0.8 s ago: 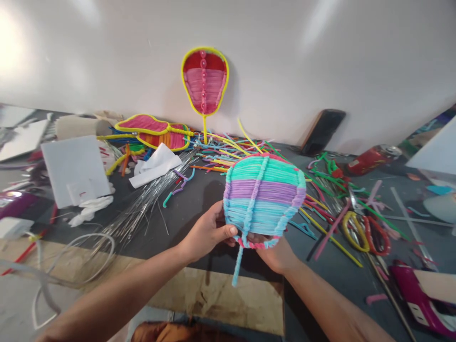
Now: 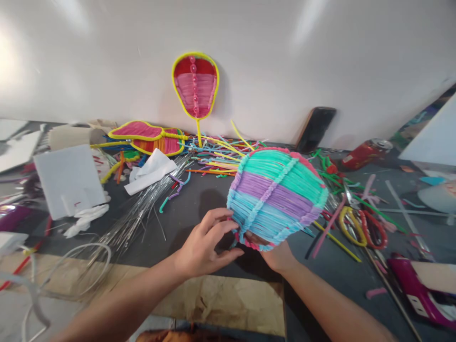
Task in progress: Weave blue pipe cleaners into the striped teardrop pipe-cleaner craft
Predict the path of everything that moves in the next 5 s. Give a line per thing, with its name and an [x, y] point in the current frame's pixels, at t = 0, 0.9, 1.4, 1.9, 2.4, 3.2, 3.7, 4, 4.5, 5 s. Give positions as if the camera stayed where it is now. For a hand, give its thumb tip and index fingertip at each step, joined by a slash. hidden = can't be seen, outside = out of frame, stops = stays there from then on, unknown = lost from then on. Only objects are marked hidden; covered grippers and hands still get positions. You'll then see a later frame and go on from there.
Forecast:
green, purple and blue striped teardrop pipe-cleaner craft: [275, 197] [287, 216] [260, 183] [256, 184] [237, 177] [253, 184] [253, 186] [250, 186] [229, 178] [234, 180]
left hand: [239, 250]/[240, 227] [228, 225]/[239, 218] [234, 225]/[234, 218] [232, 224]/[232, 223] [229, 220]/[225, 214] [250, 234]/[241, 227] [249, 226]/[243, 226] [251, 229]/[245, 229] [242, 219]/[237, 216] [243, 221]/[241, 219]

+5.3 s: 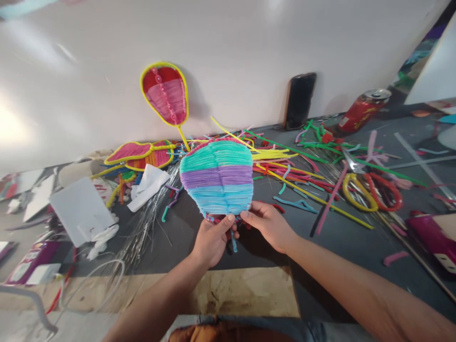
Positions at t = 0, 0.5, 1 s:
green, purple and blue striped teardrop pipe-cleaner craft: [218, 178] [216, 178] [208, 178]

